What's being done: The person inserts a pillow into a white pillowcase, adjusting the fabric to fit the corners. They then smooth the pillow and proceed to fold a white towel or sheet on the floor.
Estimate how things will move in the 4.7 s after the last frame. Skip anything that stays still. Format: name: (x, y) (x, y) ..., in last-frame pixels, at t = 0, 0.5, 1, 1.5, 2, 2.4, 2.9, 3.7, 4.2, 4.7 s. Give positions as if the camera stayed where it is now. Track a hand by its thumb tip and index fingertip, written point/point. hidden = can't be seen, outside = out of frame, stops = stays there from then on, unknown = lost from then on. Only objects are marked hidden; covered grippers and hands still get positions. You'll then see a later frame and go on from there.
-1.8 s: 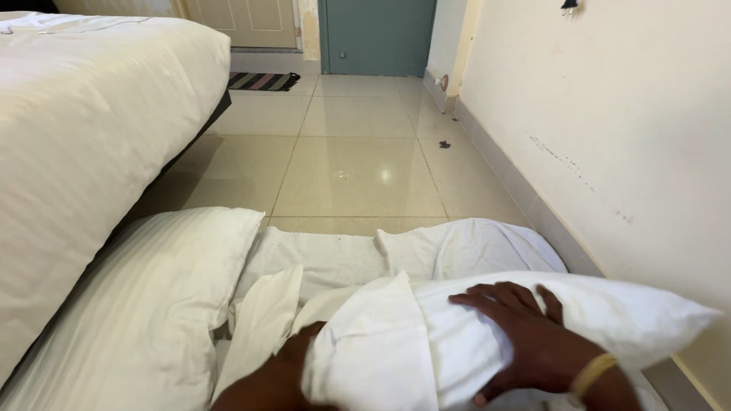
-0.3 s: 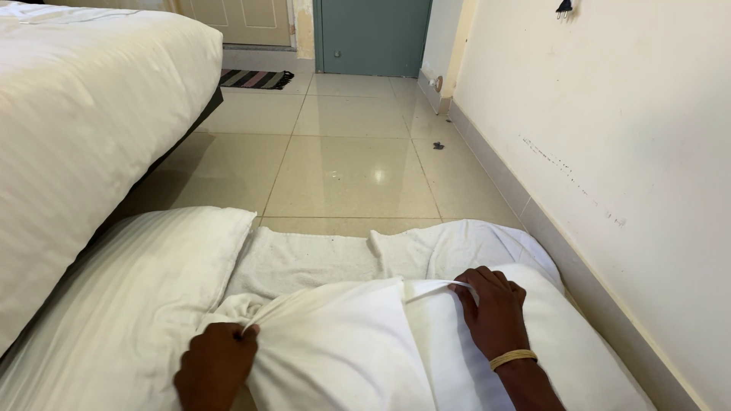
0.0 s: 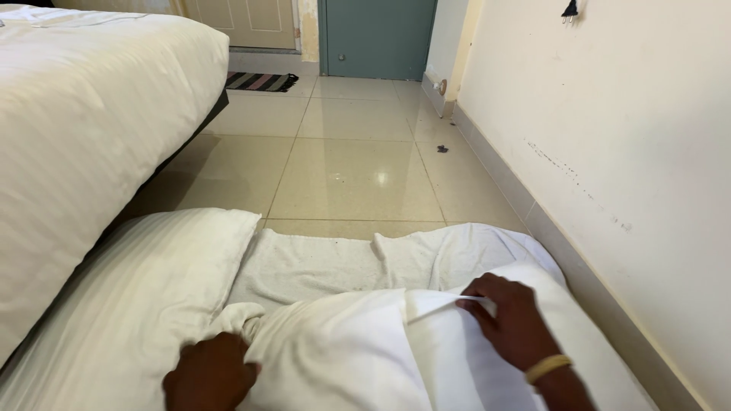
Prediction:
white striped pillow: (463, 360) (460, 313) (444, 326) (480, 315) (467, 329) (464, 329) (460, 337) (471, 336) (485, 304) (484, 317)
off-white pillowcase: (320, 354) (345, 320) (341, 339) (358, 332) (351, 339) (347, 339) (332, 347) (338, 347) (340, 316) (327, 337)
left hand: (263, 348)/(241, 327) (317, 291)/(268, 246) (333, 363)/(315, 284) (324, 343)/(341, 289) (327, 360)/(297, 275) (293, 356)/(267, 289) (282, 392)/(254, 282) (312, 406)/(298, 298) (316, 368)/(299, 289) (334, 396)/(321, 280)
right hand: (466, 298)/(471, 295) (498, 268)/(494, 251) (495, 314)/(500, 304) (457, 360)/(471, 247) (452, 352)/(463, 271) (449, 355)/(465, 274) (476, 383)/(472, 283) (469, 376)/(459, 286) (480, 316)/(483, 285) (460, 368)/(447, 280)

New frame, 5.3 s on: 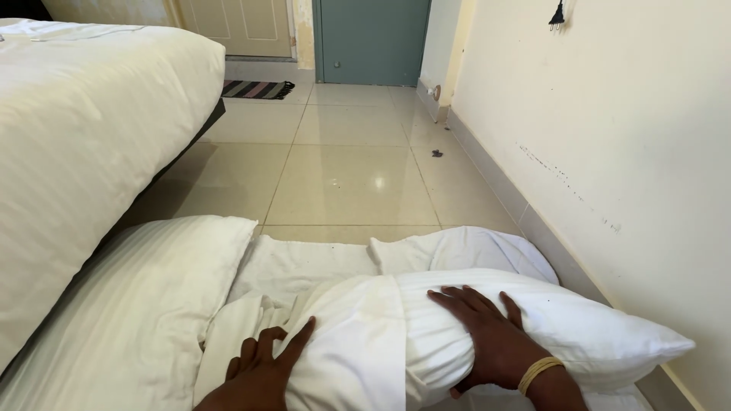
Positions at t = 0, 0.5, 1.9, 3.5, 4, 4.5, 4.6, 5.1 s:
white striped pillow: (480, 331) (455, 351) (443, 317) (429, 308) (437, 308) (433, 313) (435, 303) (432, 303)
off-white pillowcase: (314, 348) (309, 355) (314, 350) hidden hidden (307, 357) (302, 347) (295, 344)
left hand: (312, 409)/(310, 322) (333, 327)/(294, 305) (282, 314)/(283, 317) unknown
right hand: (455, 403)/(432, 297) (413, 321)/(422, 274) (405, 305)/(401, 284) (412, 405)/(391, 318) (420, 381)/(396, 311) (436, 377)/(400, 311) (431, 357)/(401, 309) (423, 341)/(402, 316)

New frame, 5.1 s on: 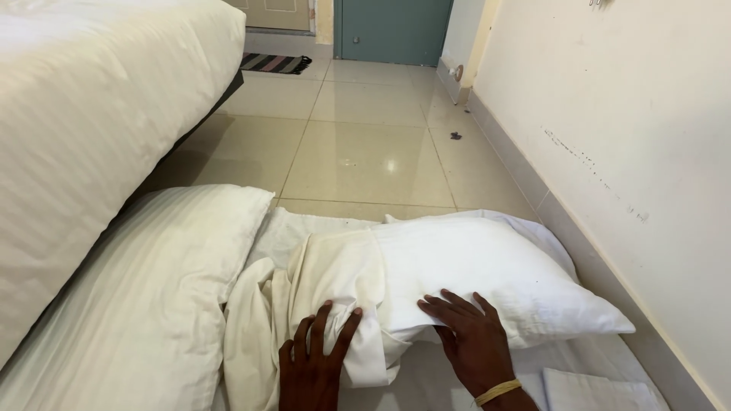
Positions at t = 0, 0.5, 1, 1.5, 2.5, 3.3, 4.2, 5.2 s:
white striped pillow: (451, 288) (457, 311) (453, 304) (452, 305) (462, 302) (460, 303) (472, 305) (515, 329)
off-white pillowcase: (311, 320) (320, 327) (315, 328) (310, 325) (315, 323) (311, 326) (337, 314) (338, 346)
left hand: (316, 348)/(355, 307) (324, 338)/(312, 305) (319, 337)/(308, 349) (310, 358)/(298, 363) (302, 255)/(296, 266) (284, 271)/(276, 271) (390, 297)/(371, 235) (322, 390)/(327, 278)
right hand: (440, 325)/(419, 299) (440, 347)/(437, 324) (402, 331)/(413, 287) (404, 333)/(417, 293) (403, 348)/(422, 307) (405, 349)/(422, 309) (479, 280)/(507, 221) (449, 328)/(466, 281)

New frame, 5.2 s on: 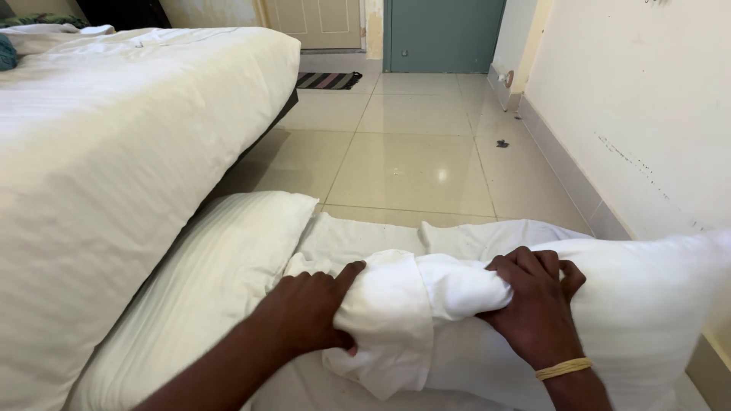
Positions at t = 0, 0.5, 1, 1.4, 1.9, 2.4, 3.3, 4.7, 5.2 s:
white striped pillow: (525, 314) (504, 277) (517, 316) (521, 314) (515, 328) (511, 338) (514, 331) (500, 332) (503, 327)
off-white pillowcase: (365, 320) (350, 305) (340, 330) (333, 325) (328, 329) (328, 330) (331, 321) hidden (323, 322)
left hand: (350, 353)/(357, 263) (329, 340)/(358, 289) outside/(373, 298) outside/(360, 304) (390, 364)/(346, 298) (374, 340)/(355, 310) (429, 313)/(400, 294) unknown
right hand: (467, 313)/(483, 271) (478, 300)/(479, 286) (456, 374)/(438, 283) (460, 375)/(448, 282) outside/(436, 295) (399, 372)/(411, 303) (409, 368)/(412, 304) (416, 381)/(397, 331) (441, 352)/(419, 325)

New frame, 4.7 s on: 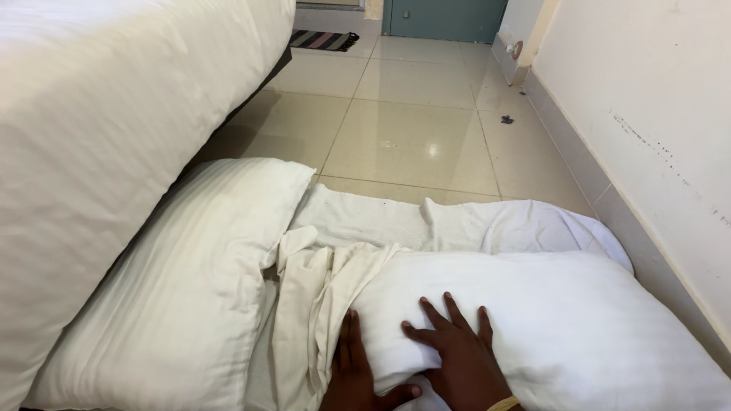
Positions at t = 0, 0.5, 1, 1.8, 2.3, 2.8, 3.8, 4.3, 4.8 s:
white striped pillow: (514, 331) (514, 324) (511, 322) (553, 326) (451, 311) (388, 302) (400, 290) (404, 282) (398, 278)
off-white pillowcase: hidden (317, 311) (308, 291) (289, 284) stops
right hand: (420, 380)/(400, 325) (447, 350)/(424, 319) (450, 370)/(421, 343) (619, 410)/(574, 361) unknown

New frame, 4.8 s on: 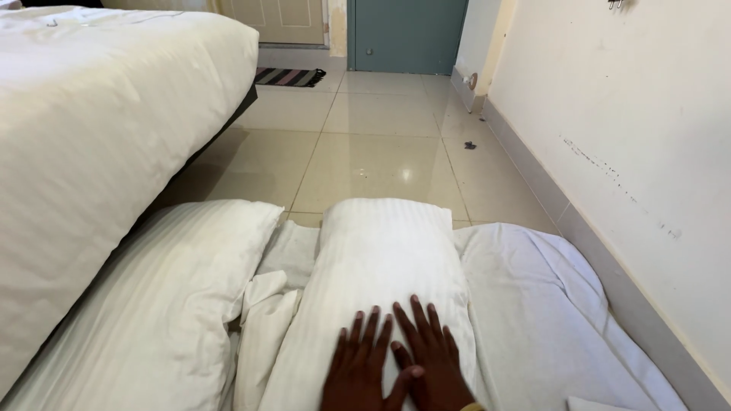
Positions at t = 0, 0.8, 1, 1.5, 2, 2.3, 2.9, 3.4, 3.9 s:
white striped pillow: (383, 314) (380, 285) (385, 281) (380, 279) (394, 291) (390, 289) (409, 316) (156, 299) (151, 317)
left hand: (407, 359)/(371, 311) (416, 294)/(399, 263) (409, 294)/(388, 265) (417, 288)/(388, 256) (388, 266)/(354, 245) (358, 307)/(331, 276) (321, 315)/(323, 294) (53, 274)/(62, 247) (121, 309)/(79, 292)
right hand: (402, 338)/(406, 300) (416, 295)/(411, 273) (394, 272)/(393, 248) (414, 251)/(435, 233) (420, 250)/(440, 233) (437, 290)/(468, 276) (484, 271)/(492, 269) (256, 231)/(268, 226) (173, 297)/(238, 253)

